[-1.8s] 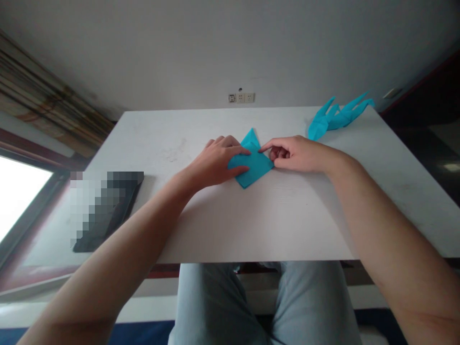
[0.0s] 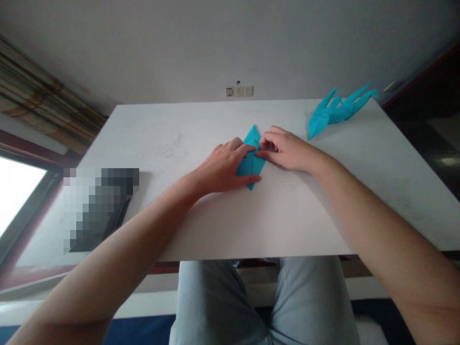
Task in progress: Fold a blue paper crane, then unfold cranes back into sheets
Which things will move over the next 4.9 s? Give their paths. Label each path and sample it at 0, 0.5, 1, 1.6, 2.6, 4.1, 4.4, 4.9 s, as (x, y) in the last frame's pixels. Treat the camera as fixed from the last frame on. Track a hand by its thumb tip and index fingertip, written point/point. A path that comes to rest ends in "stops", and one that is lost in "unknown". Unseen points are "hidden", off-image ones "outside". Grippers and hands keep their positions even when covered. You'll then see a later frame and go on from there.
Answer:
left hand: (253, 177)/(255, 154) (254, 187)/(259, 150) (254, 190)/(262, 153) (243, 167)/(225, 153) (248, 167)/(244, 149) (247, 165)/(241, 154) (245, 166)/(242, 145) (248, 170)/(241, 145)
right hand: (253, 156)/(263, 152) (256, 156)/(260, 144) (259, 142)/(267, 141) (250, 170)/(256, 158) (251, 169)/(245, 143) (255, 171)/(247, 152) (254, 163)/(252, 145) (253, 163)/(253, 145)

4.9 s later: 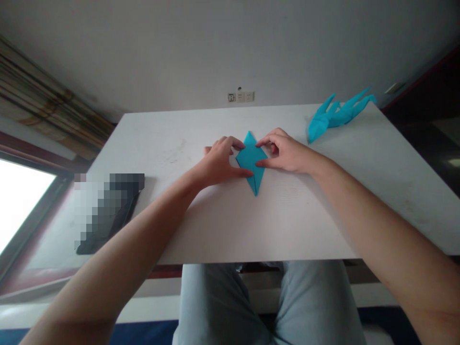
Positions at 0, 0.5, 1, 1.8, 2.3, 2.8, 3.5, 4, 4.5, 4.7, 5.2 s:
left hand: (249, 174)/(242, 150) (243, 162)/(246, 158) (249, 173)/(254, 173) (239, 156)/(245, 144) (245, 173)/(249, 156) (251, 178)/(239, 172) (250, 186)/(247, 170) (248, 185)/(250, 170) (253, 169)/(242, 166) (245, 161)/(244, 158) (240, 160)/(237, 158)
right hand: (255, 167)/(254, 149) (256, 163)/(259, 157) (258, 162)/(257, 159) (259, 163)/(258, 147) (261, 161)/(254, 157) (259, 163)/(267, 163) (269, 193)/(269, 171) (266, 181)/(267, 174) (263, 155)/(268, 152) (260, 166)/(265, 158) (260, 160)/(264, 159)

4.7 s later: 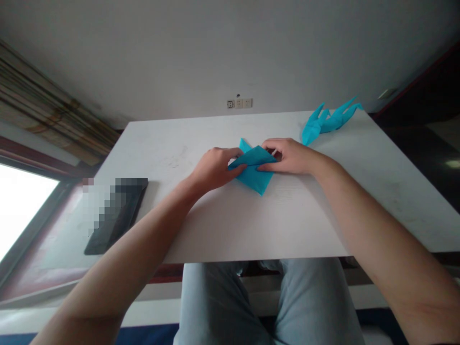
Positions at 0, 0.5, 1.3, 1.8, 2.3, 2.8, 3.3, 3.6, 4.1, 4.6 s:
partly folded blue origami paper: (254, 166) (254, 166) (250, 164) (262, 170) (263, 169) (265, 167) (260, 161) stops
left hand: (243, 166)/(242, 163) (238, 164)/(235, 163) (236, 160)/(234, 159) (259, 190)/(250, 167) unknown
right hand: (256, 170)/(261, 162) (257, 164)/(261, 163) (258, 163)/(258, 163) (264, 160)/(257, 161) (266, 158)/(260, 159) (263, 162)/(256, 148) (257, 167)/(252, 137) (254, 167)/(249, 142) (256, 169)/(250, 147) (258, 168)/(251, 152)

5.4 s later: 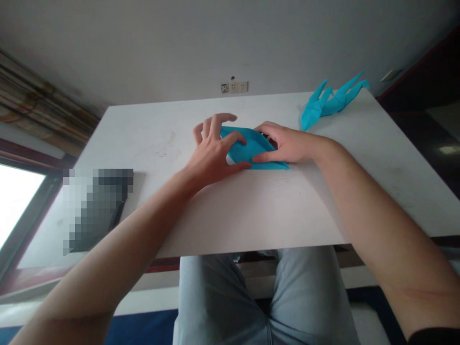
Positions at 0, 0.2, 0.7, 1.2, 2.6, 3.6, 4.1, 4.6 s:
left hand: (246, 163)/(244, 141) (249, 162)/(238, 119) (242, 159)/(224, 115) (243, 160)/(226, 120) (229, 141)/(217, 146) (224, 133)/(215, 139) (231, 135)/(222, 133) (230, 137)/(224, 138)
right hand: (252, 163)/(248, 142) (255, 170)/(248, 140) (270, 174)/(256, 131) (271, 172)/(258, 132) (252, 171)/(245, 132) (251, 172)/(244, 132) (251, 172)/(244, 133) (252, 174)/(242, 139)

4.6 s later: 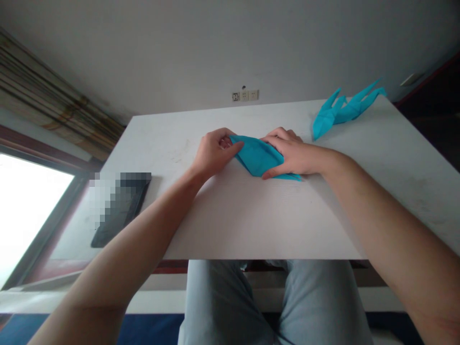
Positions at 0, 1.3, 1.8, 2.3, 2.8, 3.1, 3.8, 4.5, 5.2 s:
partly folded blue origami paper: (259, 157) (255, 167) (260, 173) (255, 168) (255, 167) (256, 167) stops
left hand: (241, 144)/(235, 145) (243, 153)/(244, 148) (254, 175)/(259, 165) (248, 164)/(252, 163) (255, 186)/(252, 161) (260, 191)/(253, 161) (262, 191)/(255, 148) (262, 193)/(256, 142) (261, 199)/(258, 146)
right hand: (261, 181)/(253, 146) (257, 189)/(241, 153) (255, 190)/(244, 158) (261, 176)/(251, 152) (260, 185)/(249, 130) (264, 189)/(246, 142) (259, 165)/(253, 153) (257, 159)/(250, 143) (255, 152)/(250, 135)

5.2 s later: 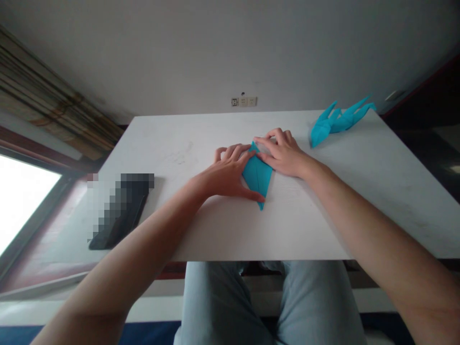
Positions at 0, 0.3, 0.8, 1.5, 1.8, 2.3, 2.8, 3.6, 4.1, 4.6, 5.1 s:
partly folded blue origami paper: (258, 174) (258, 177) (259, 177) (258, 177) (257, 173) (259, 165) (252, 163) (249, 167) stops
left hand: (262, 202)/(260, 151) (260, 206)/(259, 154) (260, 211)/(261, 154) (263, 204)/(259, 152) (260, 181)/(247, 150) (253, 164)/(245, 161) (250, 157)/(244, 151) (256, 179)/(251, 170) (249, 172)/(245, 167) (249, 175)/(245, 167) (244, 173)/(241, 163)
right hand: (256, 156)/(251, 140) (256, 162)/(250, 148) (257, 158)/(254, 139) (260, 180)/(255, 144) (259, 172)/(262, 154) (260, 166)/(269, 158) (261, 166)/(271, 166) (261, 173)/(260, 169) (257, 161)/(261, 160) (259, 154)/(262, 152) (262, 160)/(253, 153)

